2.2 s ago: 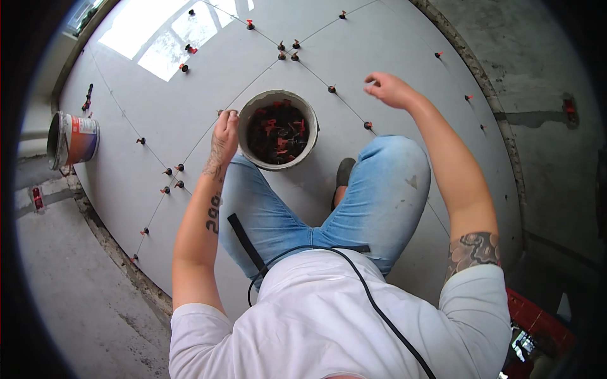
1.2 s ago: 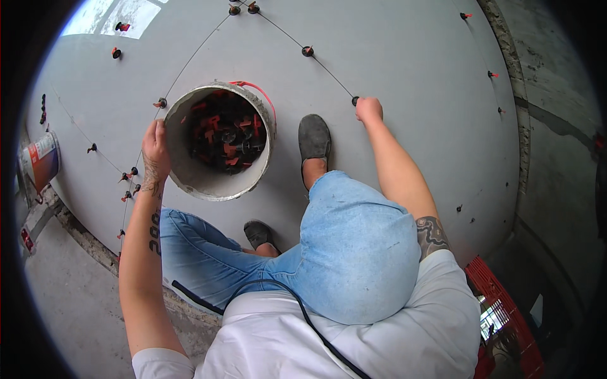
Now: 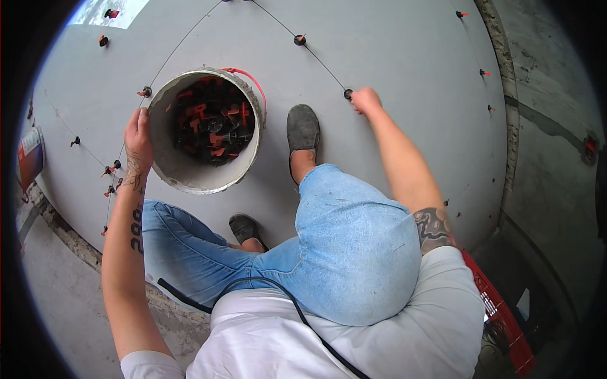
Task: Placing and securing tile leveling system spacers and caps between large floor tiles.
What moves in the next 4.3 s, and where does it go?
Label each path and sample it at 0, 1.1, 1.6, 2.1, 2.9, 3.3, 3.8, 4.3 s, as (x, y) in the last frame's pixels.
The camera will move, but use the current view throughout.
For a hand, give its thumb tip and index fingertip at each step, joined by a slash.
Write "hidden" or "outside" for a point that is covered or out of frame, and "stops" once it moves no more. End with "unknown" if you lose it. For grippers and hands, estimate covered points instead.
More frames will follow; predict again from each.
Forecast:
right hand: (353, 95)/(353, 102) (349, 91)/(349, 99) (353, 94)/(354, 94) (352, 97)/(354, 97) (354, 93)/(352, 98) (353, 94)/(353, 98) (352, 92)/(354, 96) (328, 65)/(335, 64)

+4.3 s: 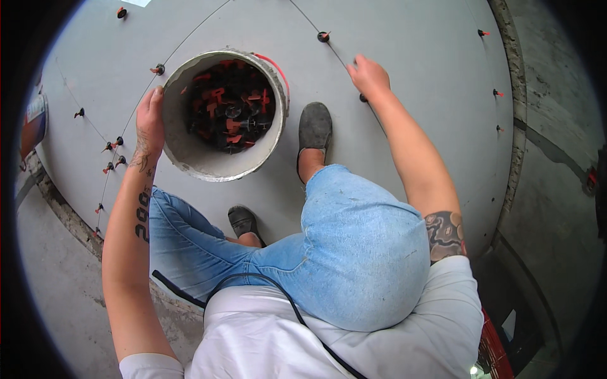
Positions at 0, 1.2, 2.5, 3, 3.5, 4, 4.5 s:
right hand: (351, 66)/(357, 66) (329, 33)/(335, 39) (327, 35)/(339, 41) (335, 38)/(337, 41) (335, 35)/(337, 38) (336, 37)/(337, 37) (325, 44)/(332, 37)

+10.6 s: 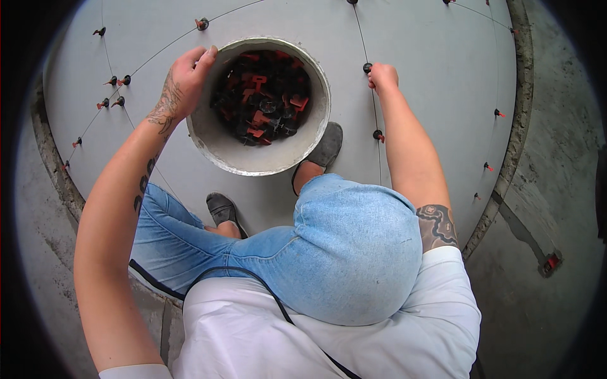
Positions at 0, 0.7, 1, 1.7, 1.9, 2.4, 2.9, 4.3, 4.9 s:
black leveling cap with red spacer stem: (368, 68) (372, 50) (323, 86) hidden hidden hidden hidden hidden hidden
left hand: (213, 49)/(203, 66) (215, 49)/(207, 63) (215, 50)/(205, 64) (203, 44)/(206, 56) (198, 42)/(202, 53) (198, 41)/(201, 53) (199, 39)/(204, 49) stops
right hand: (375, 66)/(370, 75) (377, 54)/(372, 64) (351, 84)/(340, 95) (379, 143)/(385, 145) (374, 130)/(376, 138) (378, 134)/(376, 140) (382, 137)/(375, 142) (381, 138)/(380, 138) (378, 131)/(376, 138)

